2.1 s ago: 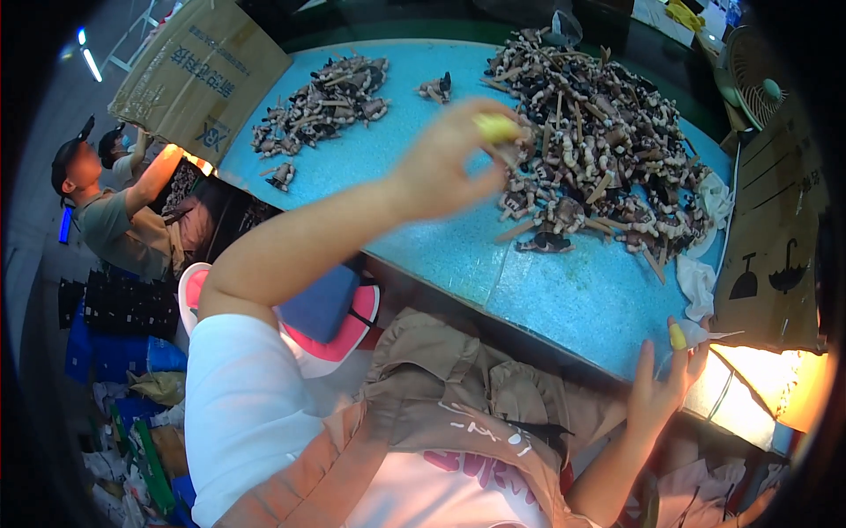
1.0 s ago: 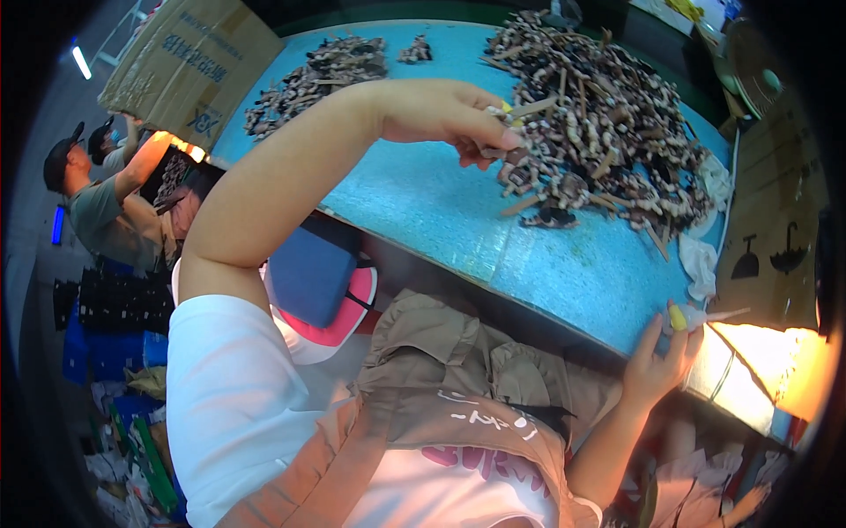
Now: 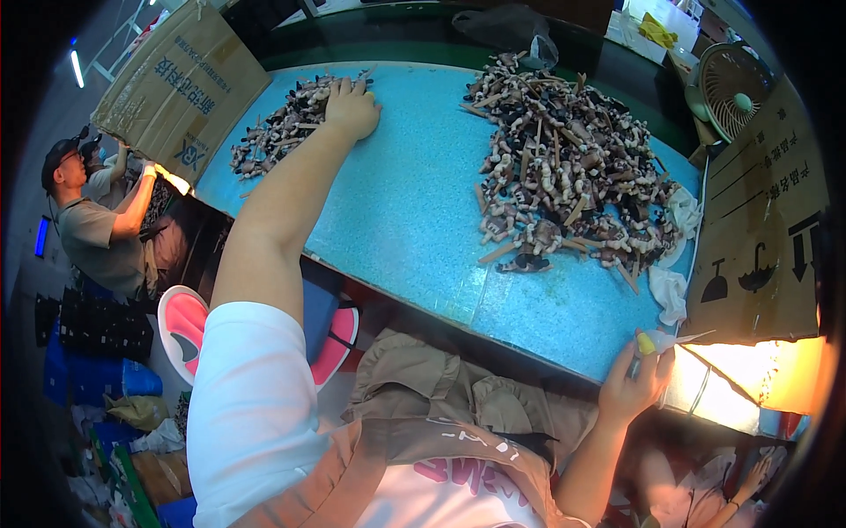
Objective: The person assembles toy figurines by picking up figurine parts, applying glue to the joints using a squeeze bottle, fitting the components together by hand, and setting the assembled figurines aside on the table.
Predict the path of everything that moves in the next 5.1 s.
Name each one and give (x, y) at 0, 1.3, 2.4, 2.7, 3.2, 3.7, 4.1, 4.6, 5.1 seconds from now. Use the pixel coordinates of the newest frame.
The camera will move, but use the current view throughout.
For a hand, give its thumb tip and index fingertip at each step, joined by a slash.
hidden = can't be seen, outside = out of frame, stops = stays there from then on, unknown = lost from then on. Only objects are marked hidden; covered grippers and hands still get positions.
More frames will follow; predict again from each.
glue squeeze bottle: (660, 342) (661, 376) (657, 437) stops
brown toy figurine with sword: hidden (537, 261) (623, 352) stops
left hand: (380, 106)/(369, 93) (516, 273)/(536, 235) (616, 369)/(636, 344) stops
right hand: (634, 346)/(641, 333) (652, 383)/(676, 362) (664, 461)/(682, 452) (661, 466)/(677, 455) (660, 465)/(673, 453) unknown

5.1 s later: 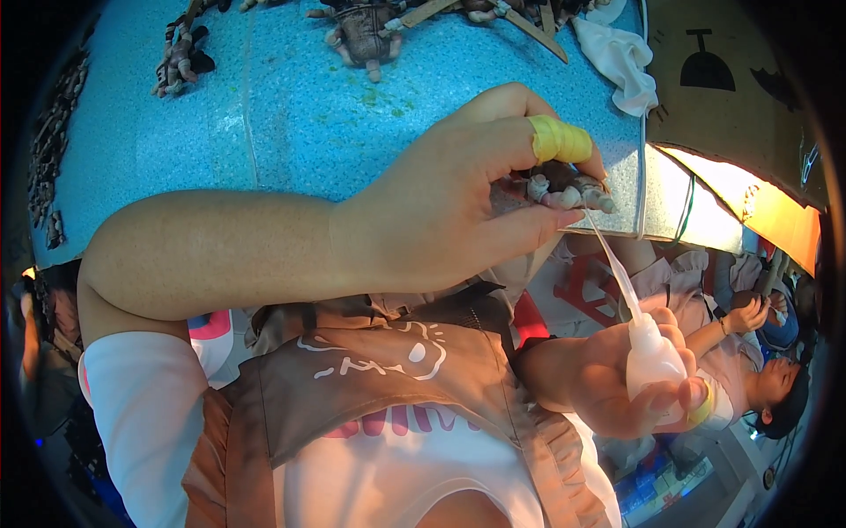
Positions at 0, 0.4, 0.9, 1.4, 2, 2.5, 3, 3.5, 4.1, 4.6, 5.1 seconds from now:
glue squeeze bottle: (653, 360) (654, 361) (665, 361) (665, 359) (659, 353) (656, 343) (642, 178) (625, 147) stops
brown toy figurine with sword: (564, 189) (564, 188) (560, 184) (560, 183) (558, 183) (558, 179) (527, 173) (525, 174) (556, 193) (555, 195) (568, 200)
small beige figurine part: hidden hidden hidden hidden hidden hidden hidden hidden (632, 214) (594, 209) (601, 204)
left hand: (553, 214)/(589, 171) (551, 212)/(592, 177) (543, 210)/(587, 174) (527, 202)/(572, 165) (530, 202)/(565, 160) (531, 202)/(564, 157) (526, 201)/(541, 158) (518, 197)/(544, 159) (539, 214)/(567, 175) (542, 224)/(577, 183) (543, 224)/(591, 184)
right hand: (664, 403)/(686, 385) (665, 402)/(692, 389) (674, 405)/(700, 389) (681, 398)/(691, 389) (662, 388)/(677, 379) (687, 379)/(706, 357) (611, 185)/(631, 174) (692, 131)/(692, 131) (612, 225)/(647, 224) (578, 227)/(612, 221) (581, 232)/(606, 221)

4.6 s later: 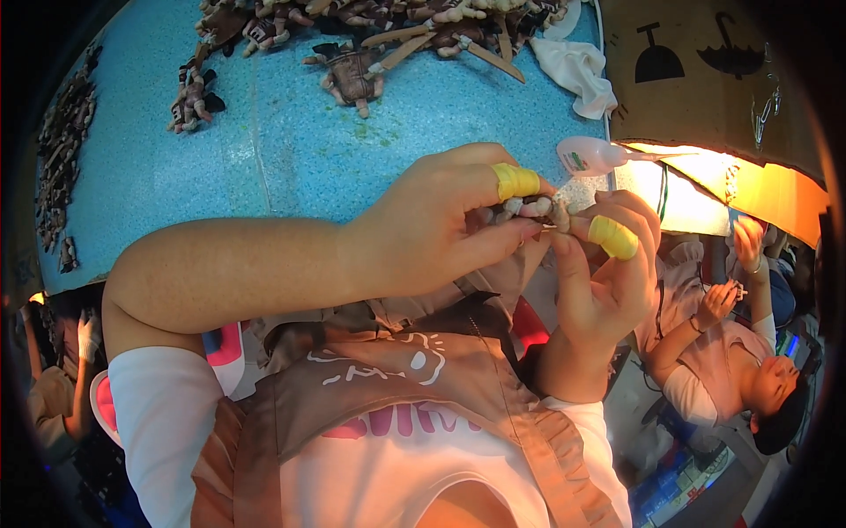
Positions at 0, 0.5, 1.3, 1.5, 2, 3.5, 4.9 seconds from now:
brown toy figurine with sword: (525, 209) (534, 213) (549, 214) (541, 210) (548, 239) (509, 265) (339, 81)
small beige figurine part: (560, 216) (564, 212) (568, 195) (562, 190) (557, 210) hidden hidden
left hand: (516, 235)/(544, 195) (514, 234)/(554, 195) (531, 224)/(557, 194) (533, 239)/(554, 178) (533, 281)/(550, 197) (498, 281)/(577, 218) (331, 120)/(331, 33)
right hand: (549, 234)/(577, 225) (549, 238)/(570, 226) (544, 244)/(576, 211) (530, 253)/(584, 199) (513, 280)/(572, 202) (521, 281)/(548, 240) (584, 161)/(626, 130)

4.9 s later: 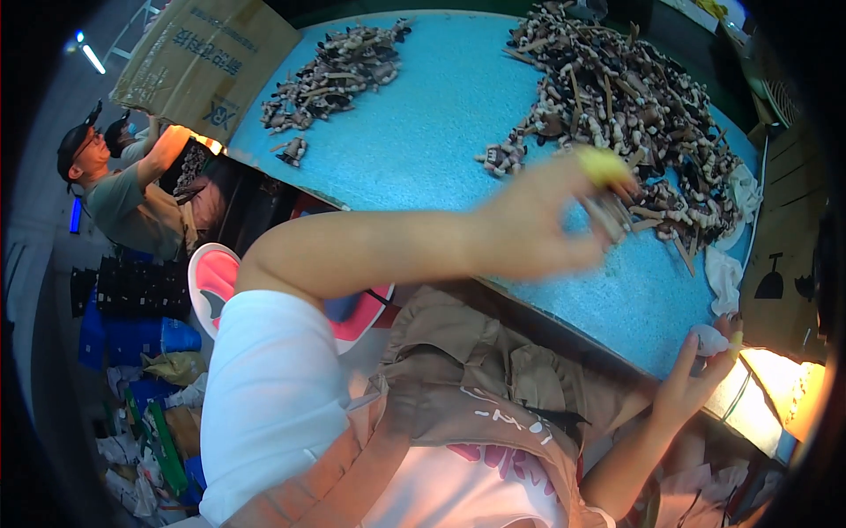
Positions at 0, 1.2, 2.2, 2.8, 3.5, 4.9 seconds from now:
glue squeeze bottle: (710, 341) (698, 383) (698, 377) (687, 434) (685, 424) (687, 424)
brown toy figurine with sword: (607, 214) (423, 30) stops
brown toy figurine with sword: (502, 157) (688, 306) (677, 329) (667, 328) stops
left hand: (597, 235)/(626, 189) (689, 305)/(684, 269) (677, 348)/(691, 322) (657, 353)/(679, 330) stops
right hand: (703, 338)/(737, 324) (694, 396)/(713, 362) (688, 387)/(711, 368) (686, 481)/(710, 467) (684, 464)/(707, 463) (687, 461)/(700, 461)

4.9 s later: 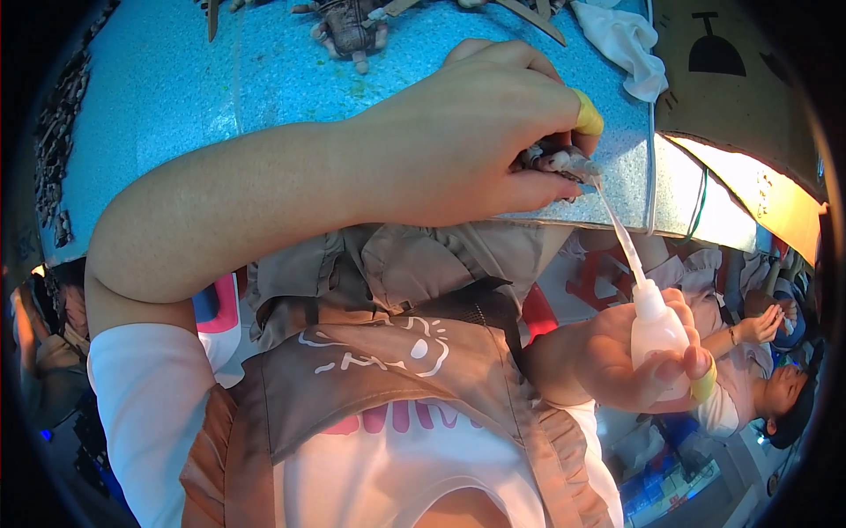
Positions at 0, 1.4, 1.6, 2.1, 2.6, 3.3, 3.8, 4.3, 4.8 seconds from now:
glue squeeze bottle: (657, 333) (682, 217) (642, 132) (634, 121) stops
brown toy figurine with sword: (560, 162) (540, 150) (509, 154) (482, 153) (505, 175) (570, 212) (577, 205) (581, 196) (568, 218)
small beige figurine part: hidden hidden hidden hidden hidden (623, 242) (625, 231) (603, 218) (610, 206)
left hand: (562, 194)/(582, 152) (535, 177)/(568, 136) (522, 190)/(559, 151) (517, 192)/(558, 162) (529, 217)/(563, 189) (560, 252)/(583, 203) (566, 244)/(589, 193) (558, 231)/(603, 181) (532, 234)/(600, 196)
right hand: (668, 365)/(689, 358) (681, 217)/(681, 183) (605, 150)/(631, 136) (710, 124)/(712, 118) (713, 101)/(709, 93) (605, 252)/(642, 263) (593, 252)/(634, 239) (583, 236)/(620, 236) (577, 242)/(603, 227)

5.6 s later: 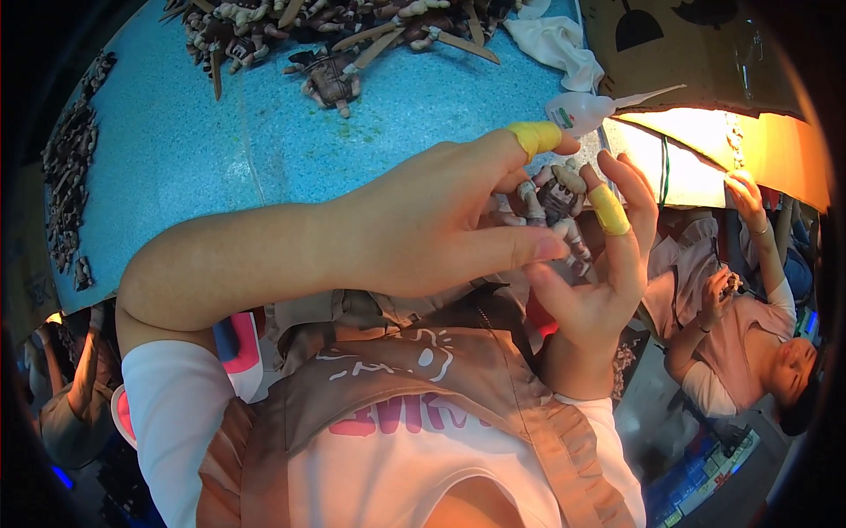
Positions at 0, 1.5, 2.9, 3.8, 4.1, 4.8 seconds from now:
glue squeeze bottle: (578, 112) (578, 112) (589, 139) (589, 206) (563, 214) (619, 328)
brown toy figurine with sword: (555, 205) (531, 229) (99, 69) (99, 69) (99, 69) hidden
brown toy figurine: hidden hidden hidden (503, 169) (499, 164) (527, 181)
small beige figurine part: (568, 177) (527, 232) hidden hidden hidden hidden
left hand: (551, 247)/(564, 157) (526, 266)/(571, 176) (101, 117)/(68, 111) (509, 190)/(542, 129) (510, 196)/(549, 117) (519, 206)/(530, 161)
right hand: (529, 248)/(587, 173) (518, 259)/(563, 219) (567, 132)/(589, 105) (581, 205)/(595, 157) (551, 220)/(569, 165) (643, 356)/(672, 328)

